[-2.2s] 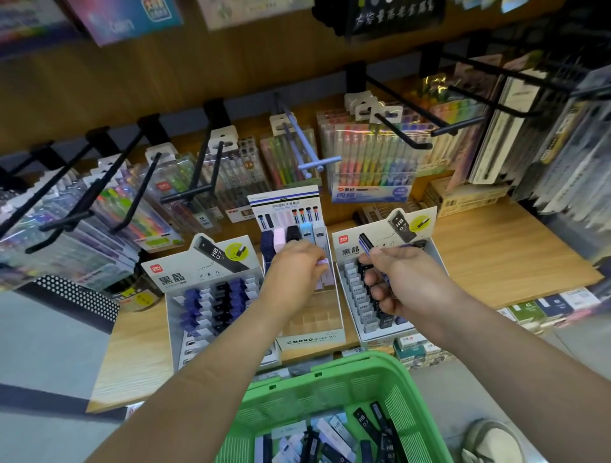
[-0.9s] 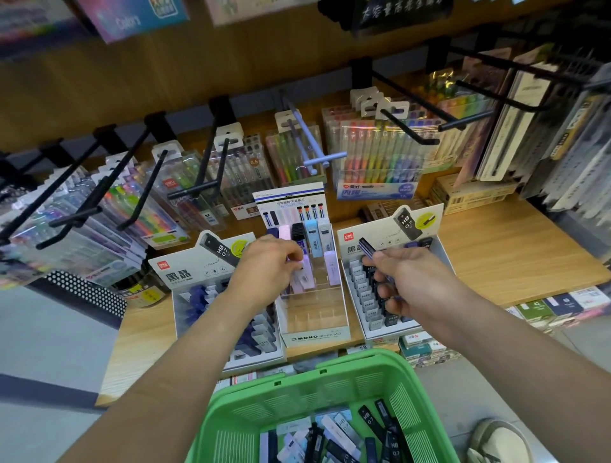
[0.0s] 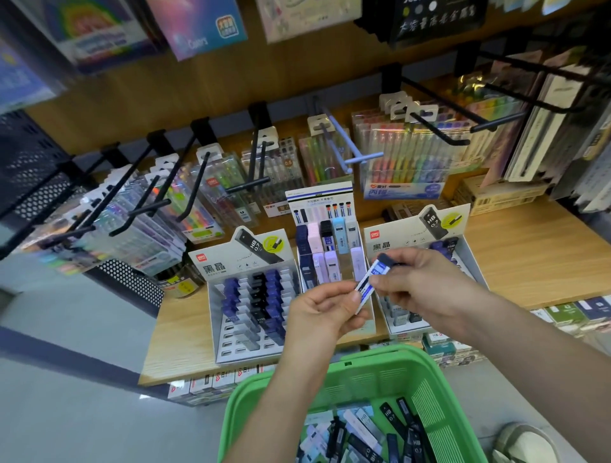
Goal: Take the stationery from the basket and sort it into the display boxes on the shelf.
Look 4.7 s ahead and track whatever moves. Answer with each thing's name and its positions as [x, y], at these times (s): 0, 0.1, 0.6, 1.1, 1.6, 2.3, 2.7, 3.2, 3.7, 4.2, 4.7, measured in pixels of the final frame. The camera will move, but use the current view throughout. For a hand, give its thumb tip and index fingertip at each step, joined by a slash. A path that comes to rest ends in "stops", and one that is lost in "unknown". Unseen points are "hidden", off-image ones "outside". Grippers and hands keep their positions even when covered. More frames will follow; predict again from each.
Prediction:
blue, white and black striped lead case: [370, 282] [363, 287] [325, 334] [303, 245] [326, 232] stops
left hand: [362, 298]/[360, 289] [362, 310]/[354, 296] [290, 333]/[294, 316] [287, 241]/[284, 229] [320, 227]/[326, 217] [324, 233]/[327, 224] [319, 265]/[315, 259] [321, 258]/[315, 256] [311, 259]/[315, 256] [322, 456]/[323, 428] outside
right hand: [365, 281]/[367, 263] [363, 278]/[362, 264] [294, 326]/[299, 324] [358, 290]/[353, 271] [355, 301]/[351, 268] [358, 297]/[355, 267] [355, 298]/[354, 269] [358, 300]/[354, 271] [365, 299]/[355, 278] [407, 444]/[394, 417] outside/[386, 452]

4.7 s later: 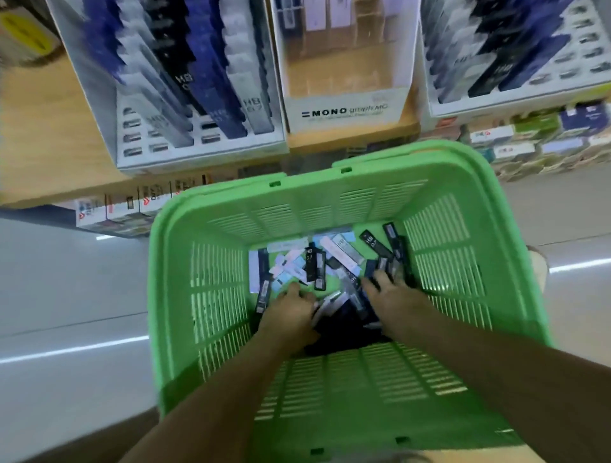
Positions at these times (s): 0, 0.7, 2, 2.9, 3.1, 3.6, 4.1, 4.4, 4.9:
lavender lead refill case: hidden [304, 262] hidden hidden hidden hidden outside outside outside
left hand: [317, 332]/[309, 302] [323, 274]/[325, 276] unknown
right hand: [382, 326]/[366, 274] [346, 271]/[350, 266] unknown

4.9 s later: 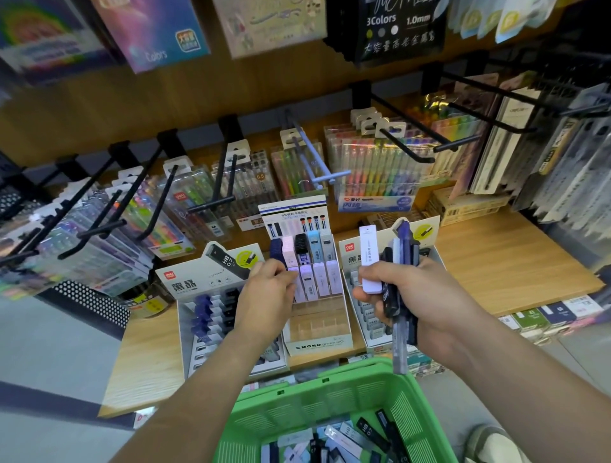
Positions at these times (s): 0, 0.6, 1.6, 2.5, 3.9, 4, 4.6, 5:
lavender lead refill case: [370, 259] [385, 255] [325, 315] [311, 282] [307, 278] stops
translucent grey lead case: [400, 344] [412, 342] [419, 387] [405, 350] [378, 334] [373, 338] [332, 311] [323, 290]
black HB lead case: [390, 288] [404, 286] [384, 333] [396, 304] [372, 291] [365, 291] [388, 308] [377, 306]
pale blue lead case: [396, 256] [412, 253] hidden hidden [389, 280] [381, 284] hidden hidden
dark blue HB lead case: [406, 245] [421, 243] [372, 291] [407, 291] [406, 269] [398, 271] [386, 272] [376, 272]
black HB lead case: [412, 318] [426, 317] [416, 355] [417, 325] [397, 322] [391, 325] [414, 323] [395, 312]
left hand: [292, 284]/[293, 276] [318, 274]/[320, 267] [315, 303]/[325, 296] [301, 277]/[306, 267] [382, 333]/[371, 326] [379, 346]/[365, 333] [308, 326]/[313, 303] [295, 301]/[313, 323]
right hand: [355, 268]/[361, 268] [370, 264]/[373, 260] [334, 316]/[342, 311] [371, 279]/[373, 282] [365, 268]/[354, 268] [358, 270]/[349, 273] [346, 282]/[355, 286] [338, 276]/[334, 284]

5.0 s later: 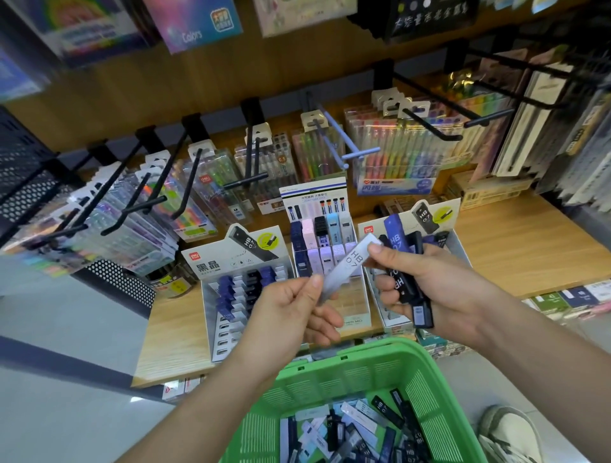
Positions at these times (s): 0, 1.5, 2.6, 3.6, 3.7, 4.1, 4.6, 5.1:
translucent grey lead case: [347, 266] [203, 321] [208, 287] hidden hidden hidden hidden hidden
black HB lead case: [401, 282] [282, 298] [283, 294] [303, 287] [321, 295] [424, 292] [447, 236] [447, 246]
dark blue HB lead case: [400, 248] [297, 293] [303, 292] [330, 281] [346, 276] [440, 282] [582, 250] [600, 243]
black HB lead case: [419, 286] [315, 312] [322, 303] [351, 298] [368, 297] [466, 310] [601, 282] outside
left hand: [321, 277]/[337, 298] [182, 313]/[192, 304] [200, 283]/[214, 270] [310, 308]/[317, 314] [316, 287]/[328, 284] [406, 276]/[404, 267] [440, 226]/[440, 223] [445, 229]/[444, 230]
right hand: [363, 253]/[359, 261] [269, 289]/[270, 293] [270, 295]/[278, 285] [296, 266]/[307, 271] [313, 264]/[320, 269] [405, 258]/[402, 272] [557, 231]/[551, 231] [585, 216]/[561, 221]

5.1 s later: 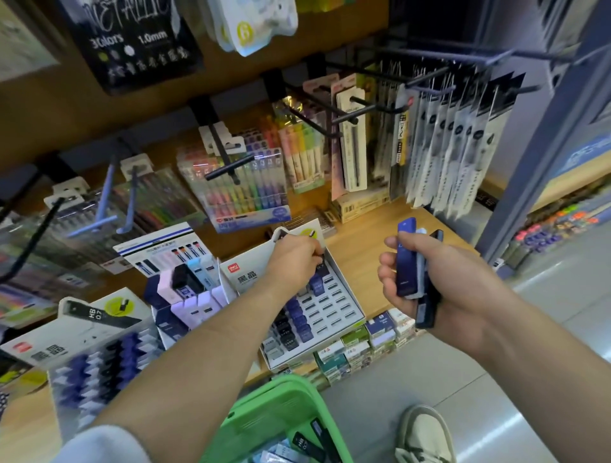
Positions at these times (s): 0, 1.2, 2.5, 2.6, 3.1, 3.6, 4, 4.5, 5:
pale blue lead case: [420, 267] [325, 249] [179, 273] [192, 274] [214, 274] [199, 274] stops
dark blue HB lead case: [407, 258] [333, 308] [268, 274] [266, 274] [262, 284] [197, 348] [160, 374] [86, 386] [12, 419]
black HB lead case: [430, 284] [393, 318] [292, 311] [290, 311] [285, 313] [239, 348] [235, 348] [171, 369] [139, 370]
left hand: [316, 251]/[317, 252] [297, 225]/[302, 221] [161, 262]/[163, 256] [176, 260]/[177, 254] [203, 264]/[206, 264] [174, 367]/[175, 309] [117, 410]/[131, 408] [40, 394]/[41, 397] outside
right hand: [389, 234]/[377, 240] [321, 325]/[323, 316] [244, 277]/[246, 279] [243, 278]/[241, 282] [232, 286]/[244, 282] [172, 345]/[178, 358] [166, 372]/[190, 352] [155, 372]/[139, 364] [121, 370]/[128, 357]

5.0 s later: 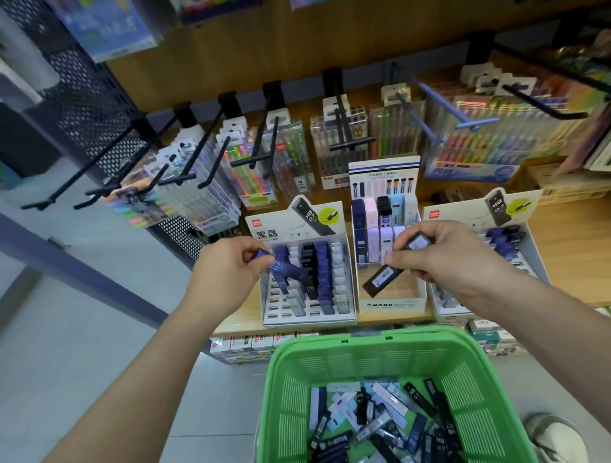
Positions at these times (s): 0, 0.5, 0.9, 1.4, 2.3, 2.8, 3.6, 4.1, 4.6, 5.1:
dark blue HB lead case: [282, 267] [268, 285] [278, 292] [282, 284] hidden hidden hidden [278, 285] [278, 285] hidden
black HB lead case: [397, 264] [386, 269] [379, 272] [378, 282] [370, 283] [302, 287] [312, 293] [307, 293] [307, 293] hidden
left hand: [271, 255]/[270, 256] [251, 269]/[255, 271] [265, 284]/[268, 285] [271, 285]/[276, 281] [338, 263]/[343, 254] [296, 270]/[299, 268] [309, 283]/[312, 276] [332, 436]/[342, 430] outside/[337, 408] [346, 462]/[340, 451]
right hand: [380, 259]/[391, 251] [376, 251]/[368, 246] [369, 257]/[361, 256] [366, 265]/[357, 261] [356, 268]/[343, 274] [380, 277]/[366, 278] [420, 303]/[407, 310] [437, 441]/[427, 420] [408, 448]/[433, 401] [397, 446]/[410, 426]

